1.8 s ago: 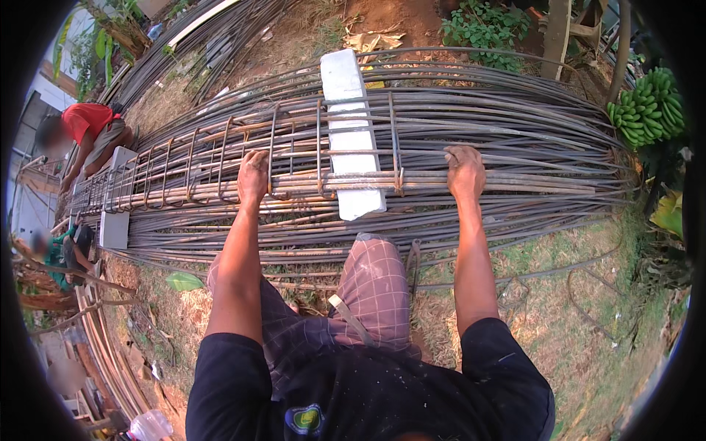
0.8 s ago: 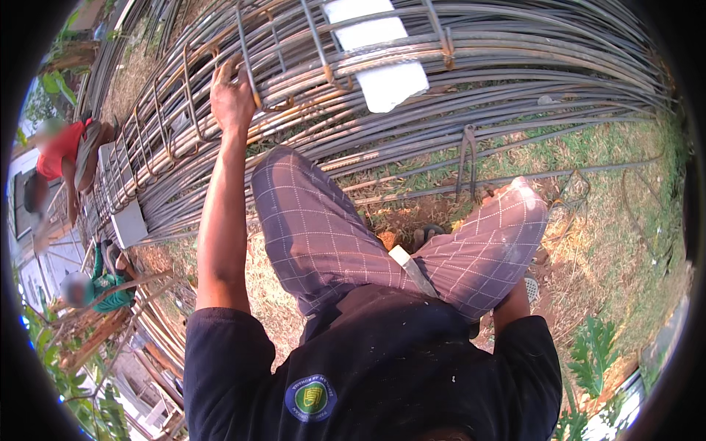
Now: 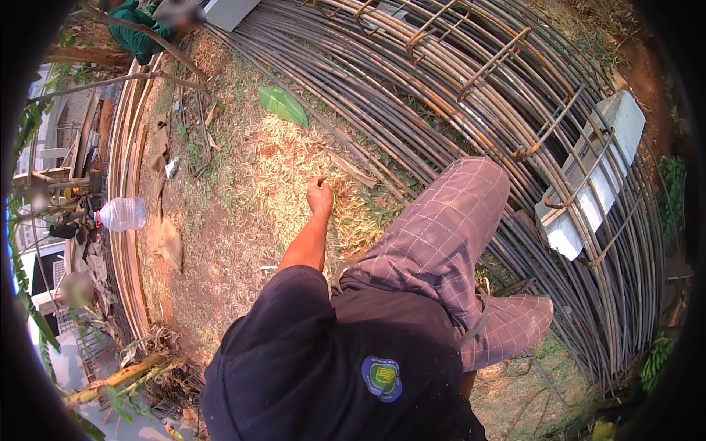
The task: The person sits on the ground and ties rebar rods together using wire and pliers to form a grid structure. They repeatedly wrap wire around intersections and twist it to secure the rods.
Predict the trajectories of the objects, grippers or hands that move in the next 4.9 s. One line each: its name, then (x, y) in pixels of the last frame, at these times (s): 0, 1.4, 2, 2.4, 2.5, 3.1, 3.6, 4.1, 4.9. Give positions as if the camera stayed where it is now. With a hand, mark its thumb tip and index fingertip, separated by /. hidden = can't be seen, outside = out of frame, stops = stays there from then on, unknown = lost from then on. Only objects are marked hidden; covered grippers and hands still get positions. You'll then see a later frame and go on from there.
left hand: (324, 180)/(323, 174) (434, 205)/(443, 195) (440, 238)/(463, 223) (442, 235)/(462, 226) (445, 244)/(464, 237) (449, 240)/(469, 234) (450, 247)/(456, 238) (498, 266)/(501, 257) (583, 123)/(588, 111)
right hand: (501, 339)/(501, 336) (485, 247)/(487, 232) (474, 267)/(476, 260) (477, 271)/(479, 267) (484, 289)/(480, 282) (499, 293)/(499, 288) (527, 363)/(539, 359) (534, 329)/(547, 320) (593, 281)/(582, 269)

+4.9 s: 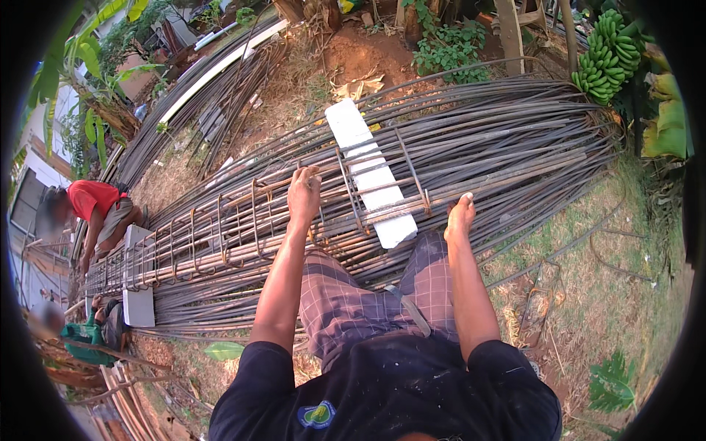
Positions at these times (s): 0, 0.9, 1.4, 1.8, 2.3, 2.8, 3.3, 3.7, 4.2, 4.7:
long steel rebar rod: hidden hidden hidden hidden (403, 173) (396, 151) (391, 151) (385, 135) (388, 141) hidden
left hand: (318, 179)/(314, 170) (327, 154)/(318, 153) (381, 199)/(377, 190) (384, 183)/(380, 176) (382, 177)/(377, 169) (359, 165)/(353, 149) (361, 163)/(351, 140) (359, 154)/(347, 133) (357, 160)/(347, 138) (396, 168)/(395, 160)
right hand: (468, 194)/(461, 199) (456, 184)/(453, 188) (457, 186)/(444, 178) (457, 184)/(441, 174) (496, 195)/(497, 188) (432, 147)/(436, 137) (418, 146)/(425, 133) (411, 130)/(423, 120) (448, 139)/(448, 134) (463, 193)/(461, 191)

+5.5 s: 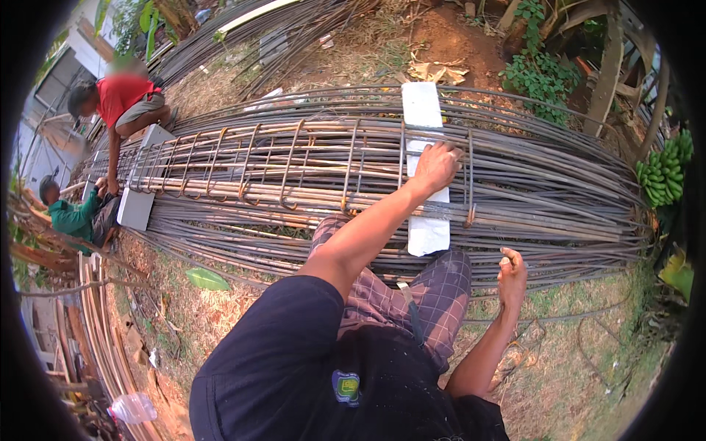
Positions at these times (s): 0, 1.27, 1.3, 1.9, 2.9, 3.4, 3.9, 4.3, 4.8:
thin tie wire: hidden (481, 199) (476, 196) (458, 174) (466, 173) (470, 179) (460, 176) (465, 173) (475, 195)
left hand: (457, 168)/(459, 159) (452, 180)/(446, 183) (453, 180)/(448, 184) (452, 170)/(454, 152) (465, 178)/(460, 165) (461, 187)/(459, 168) (461, 192)/(454, 160) (471, 191)/(468, 177) (466, 181)/(464, 176)
right hand: (504, 259)/(502, 250) (502, 227)/(499, 221) (502, 223)/(499, 220) (465, 187)/(464, 186) (480, 182)/(482, 182) (489, 180)/(492, 180) (466, 173)/(466, 169) (464, 163)/(471, 157) (490, 215)/(496, 213)

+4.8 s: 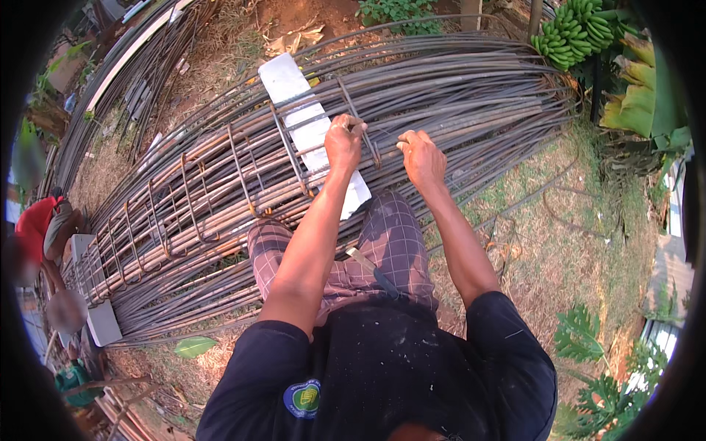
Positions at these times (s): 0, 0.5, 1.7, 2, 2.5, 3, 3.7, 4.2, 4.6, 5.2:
rusty steel pliers: hidden hidden (425, 254) (405, 275) (413, 116) (380, 115) (405, 134) (415, 109) (428, 106) (418, 87)
thin tie wire: (377, 135) (430, 150) hidden hidden hidden hidden hidden hidden hidden hidden
left hand: (361, 126)/(357, 123) (321, 240)/(322, 235) (357, 149)/(346, 128) (347, 135)/(343, 127) (353, 137)/(351, 134) (355, 141)/(356, 143) (362, 143)/(363, 138) (419, 115)/(415, 101) (426, 110)/(419, 99) (426, 97)/(421, 87)
right hand: (400, 146)/(405, 142) (408, 231)/(406, 227) (429, 247)/(424, 235) (408, 281)/(402, 263) (450, 120)/(439, 110) (405, 107)/(405, 99) (412, 152)/(429, 137) (447, 135)/(413, 93) (443, 130)/(440, 107) (437, 78)/(430, 72)

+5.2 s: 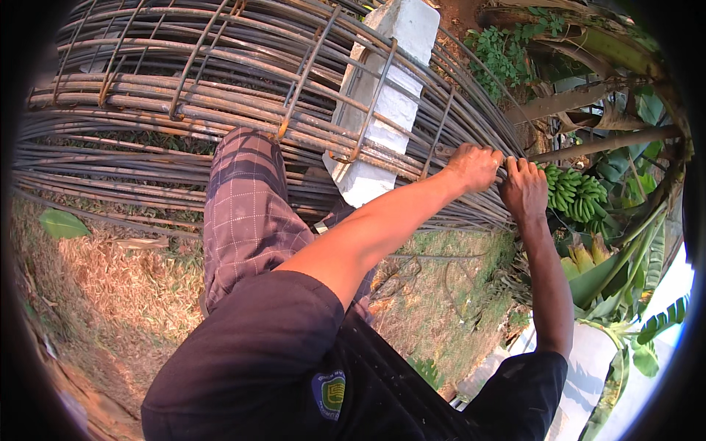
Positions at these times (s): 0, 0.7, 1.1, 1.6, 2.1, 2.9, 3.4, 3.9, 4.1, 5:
rusty steel pliers: (503, 173) (416, 229) (333, 233) (321, 219) (326, 205) stops
thin tie wire: hidden hidden hidden (443, 181) (437, 135) (422, 118) (451, 124) (438, 101) (434, 101) (426, 112)
left hand: (488, 172)/(490, 161) (424, 243)/(412, 210) (345, 227)/(353, 207) (331, 195)/(325, 171) (413, 105)/(416, 96) (419, 114)/(427, 97) (415, 114)/(425, 98) (404, 105)/(424, 101) (402, 108)/(423, 101) (412, 129)/(414, 126)
right hand: (511, 175)/(512, 168) (424, 256)/(416, 248) (364, 242)/(360, 234) (452, 211)/(455, 196) (455, 177)/(454, 165) (426, 137)/(422, 126) (479, 151)/(475, 148) (453, 110)/(447, 110) (447, 111)/(439, 108) (435, 117)/(430, 113)

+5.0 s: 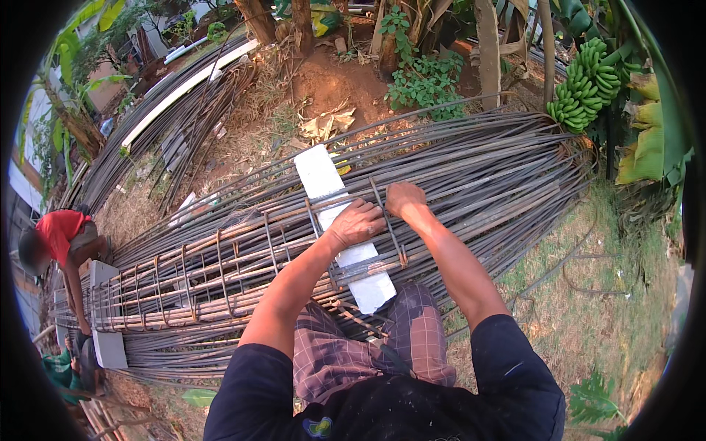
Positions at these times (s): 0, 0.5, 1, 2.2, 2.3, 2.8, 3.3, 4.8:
rusty steel pliers: (355, 320) (355, 320) (355, 320) (355, 320) (355, 320) (355, 320) (357, 321) (410, 173)
thin tie wire: (382, 206) (388, 203) (385, 200) (379, 201) (380, 199) (392, 191) (367, 225) (401, 211)
left hand: (380, 228)/(378, 225) (382, 212)/(380, 207) (380, 199)/(377, 195) (381, 216)/(374, 205) (387, 212)/(381, 202) (390, 204)/(386, 201) (365, 242)/(357, 230) (419, 228)/(424, 223)
right hand: (394, 201)/(393, 199) (394, 197)/(394, 204) (391, 200)/(388, 204) (384, 196)/(381, 198) (383, 193)/(380, 196) (397, 183)/(398, 180) (366, 320)/(367, 312) (438, 162)/(436, 155)

